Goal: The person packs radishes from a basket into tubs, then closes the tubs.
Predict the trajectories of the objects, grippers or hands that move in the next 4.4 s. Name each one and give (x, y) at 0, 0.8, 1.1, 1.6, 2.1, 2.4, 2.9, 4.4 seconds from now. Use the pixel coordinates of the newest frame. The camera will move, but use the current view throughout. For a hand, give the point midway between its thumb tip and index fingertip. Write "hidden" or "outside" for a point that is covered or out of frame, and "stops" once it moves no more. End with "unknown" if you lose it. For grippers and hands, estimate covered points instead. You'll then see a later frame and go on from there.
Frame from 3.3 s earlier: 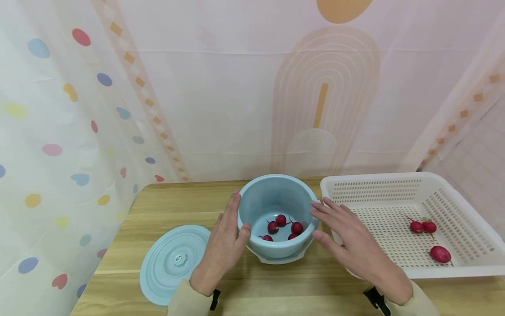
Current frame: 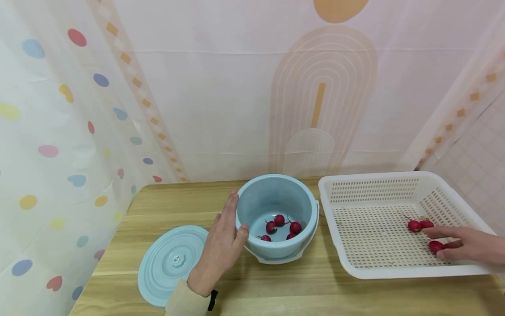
large red radish: (436, 248) (425, 247) (424, 248) (424, 239) (421, 234) (416, 229) (404, 223) (343, 211)
right hand: (413, 242) (408, 244) (407, 244) (407, 237) (404, 233) (402, 229) (391, 224) (330, 212)

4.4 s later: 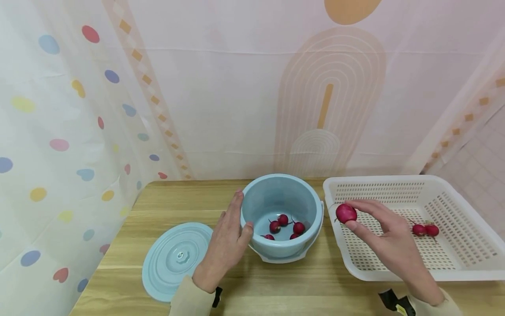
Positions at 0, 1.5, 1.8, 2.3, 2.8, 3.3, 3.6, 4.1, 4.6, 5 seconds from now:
large red radish: (346, 213) (293, 226) (266, 237) stops
right hand: (333, 214) (284, 213) (287, 214) (313, 217) (352, 215) (388, 211) (403, 207) (409, 210) (405, 214) (403, 219)

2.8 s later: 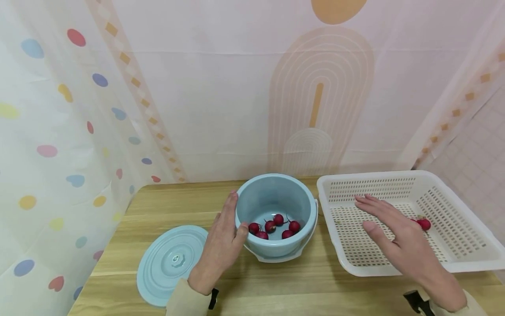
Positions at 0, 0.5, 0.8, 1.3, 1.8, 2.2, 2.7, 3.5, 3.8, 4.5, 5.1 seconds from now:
round red radish: (411, 225) (411, 225) (411, 225) (411, 225) (411, 225) (411, 225) (411, 225) (409, 224) (409, 223) (404, 208) (393, 200)
right hand: (346, 211) (381, 206) (396, 202) (402, 206) (398, 210) (396, 215) (395, 214) (391, 223) (392, 223) (388, 208) (379, 198)

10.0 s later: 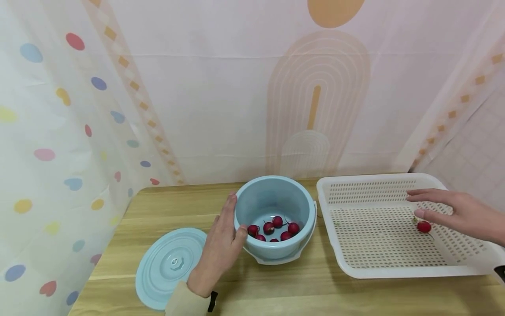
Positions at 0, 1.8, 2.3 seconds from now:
red radish with green stem: (424, 226) (423, 227) (380, 216)
right hand: (398, 205) (401, 215) (389, 208)

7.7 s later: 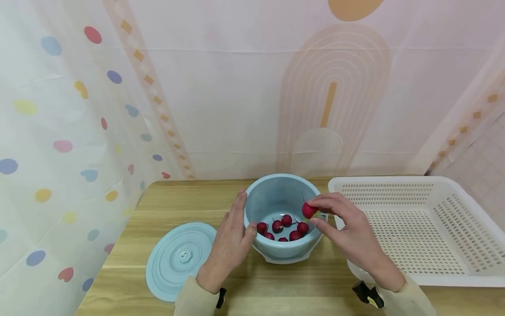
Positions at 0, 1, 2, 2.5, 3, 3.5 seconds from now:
red radish with green stem: (310, 210) (296, 235) stops
left hand: (239, 206) (239, 206) (221, 217) (188, 230) (161, 238) (145, 243)
right hand: (298, 215) (287, 214) (296, 213) (268, 236) (237, 257) (205, 275)

